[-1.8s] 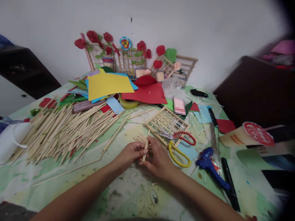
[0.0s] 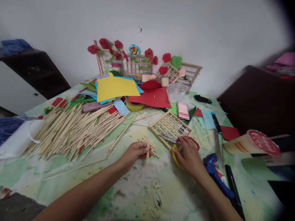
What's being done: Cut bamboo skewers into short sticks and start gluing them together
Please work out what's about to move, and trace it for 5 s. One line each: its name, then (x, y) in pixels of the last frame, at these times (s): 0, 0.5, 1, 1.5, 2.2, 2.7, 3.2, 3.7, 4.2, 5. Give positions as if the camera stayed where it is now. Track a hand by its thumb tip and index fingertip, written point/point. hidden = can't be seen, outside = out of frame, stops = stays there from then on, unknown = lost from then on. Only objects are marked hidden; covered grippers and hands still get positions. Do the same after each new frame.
scissors with red and yellow handles: (177, 145) (179, 144) (178, 146) (178, 145) (173, 158) (170, 161) (169, 163) (168, 165) (167, 166) (164, 164)
pair of short bamboo sticks: (148, 152) (148, 152) (147, 151) (148, 147) (148, 151) (150, 157) (150, 158) (150, 159) (151, 158) (150, 155)
left hand: (151, 148)/(151, 152) (152, 148)/(152, 146) (151, 147)/(151, 147) (152, 151)/(154, 152) (152, 148)/(153, 146) (154, 154)/(153, 150) (155, 157)/(155, 154) (156, 161)/(157, 161) (155, 161)/(156, 163) (151, 158)/(155, 163)
right hand: (175, 149)/(178, 138) (175, 149)/(176, 140) (181, 155)/(180, 142) (181, 154)/(183, 139) (173, 164)/(174, 151) (169, 169)/(168, 152) (169, 169)/(167, 152) (165, 173)/(165, 151) (163, 172)/(163, 153) (159, 169)/(162, 148)

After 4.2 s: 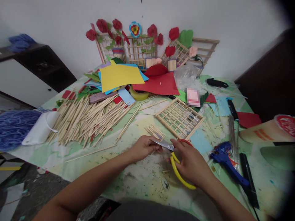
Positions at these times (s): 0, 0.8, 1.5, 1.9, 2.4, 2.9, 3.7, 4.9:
scissors with red and yellow handles: (174, 153) (171, 151) (177, 143) (185, 139) (189, 135) stops
pair of short bamboo sticks: (158, 145) (157, 142) (154, 140) hidden hidden hidden hidden hidden
bunch of short cut bamboo sticks: (155, 132) (155, 132) (155, 132) (155, 132) (163, 139) (165, 138) (155, 133) (154, 137)
left hand: (162, 148)/(163, 150) (158, 145)/(162, 150) (159, 139)/(159, 138) (156, 141)/(160, 140) (158, 141)/(161, 133) (159, 137)/(158, 137) (156, 134)/(156, 128) (156, 136)/(156, 138)
right hand: (171, 158)/(170, 140) (167, 156)/(170, 136) (174, 147)/(174, 136) (183, 141)/(187, 129) (185, 138)/(194, 124) (186, 138)/(191, 126) stops

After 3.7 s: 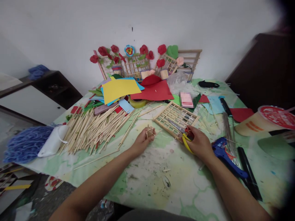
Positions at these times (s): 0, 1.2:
left hand: (154, 135)/(154, 130) (154, 138)/(154, 139)

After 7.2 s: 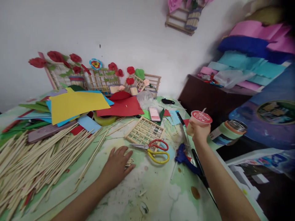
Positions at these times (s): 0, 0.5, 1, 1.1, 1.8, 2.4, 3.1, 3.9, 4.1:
bunch of short cut bamboo sticks: (130, 162) (128, 164) (125, 162) (124, 162) (123, 159) stops
left hand: (132, 164)/(133, 153) (132, 165)/(132, 153) (128, 171)/(125, 149) (125, 172)/(122, 149) (112, 156)/(112, 145) (64, 152)/(66, 154) (59, 152)/(60, 151) (65, 148)/(69, 145) (94, 152)/(98, 150)
right hand: (190, 119)/(199, 117) (196, 120)/(201, 119) (180, 136)/(191, 131) (174, 140)/(184, 132) (151, 152)/(151, 146) (152, 152)/(153, 145) (152, 153)/(153, 145) (151, 154)/(152, 146) (137, 167)/(134, 164)

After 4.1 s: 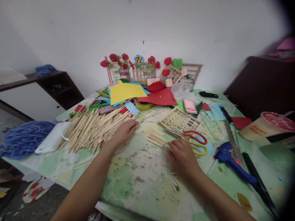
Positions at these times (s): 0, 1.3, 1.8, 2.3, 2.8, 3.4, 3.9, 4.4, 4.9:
long bamboo skewer: (137, 125) (150, 135) (162, 143) (167, 159) (166, 165) (166, 169) (162, 174) (160, 176) (159, 178)
short bamboo stick: hidden (164, 148) (164, 157) (178, 144) (178, 147) (177, 148) (171, 155) (166, 159) (166, 159)
left hand: (137, 126)/(138, 126) (152, 137)/(151, 139) (165, 148)/(161, 148) (169, 167)/(169, 161) (167, 172)/(175, 166) (167, 177)/(178, 170) (168, 159)/(174, 163) (167, 157)/(169, 162) (168, 158)/(168, 162)
right hand: (171, 149)/(168, 146) (175, 150)/(175, 154) (173, 147)/(173, 152) (187, 136)/(184, 139) (186, 134)/(184, 139) (182, 135)/(179, 140) (174, 141)/(173, 144) (169, 146)/(167, 147) (169, 146)/(167, 143)

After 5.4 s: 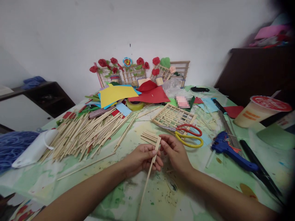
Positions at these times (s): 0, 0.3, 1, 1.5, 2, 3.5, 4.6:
scissors with red and yellow handles: (181, 133) (181, 133) (181, 133) (181, 133) (181, 133) (181, 133) (173, 147)
long bamboo skewer: (148, 176) (153, 170) (157, 171) (161, 176) (181, 179) (142, 129) (146, 128)
short bamboo stick: (157, 150) (149, 140) (150, 142) (151, 141) hidden (148, 145) (149, 149)
left hand: (159, 152)/(159, 156) (152, 140)/(153, 143) (154, 142)/(157, 142) (154, 142)/(157, 145) (155, 153)/(162, 149) (150, 138)/(151, 140) (153, 142)/(153, 140)
right hand: (161, 141)/(159, 136) (158, 145)/(158, 143) (150, 154)/(158, 164) (152, 150)/(154, 162) (154, 150)/(155, 161) (165, 150)/(166, 143) (171, 154)/(170, 142)

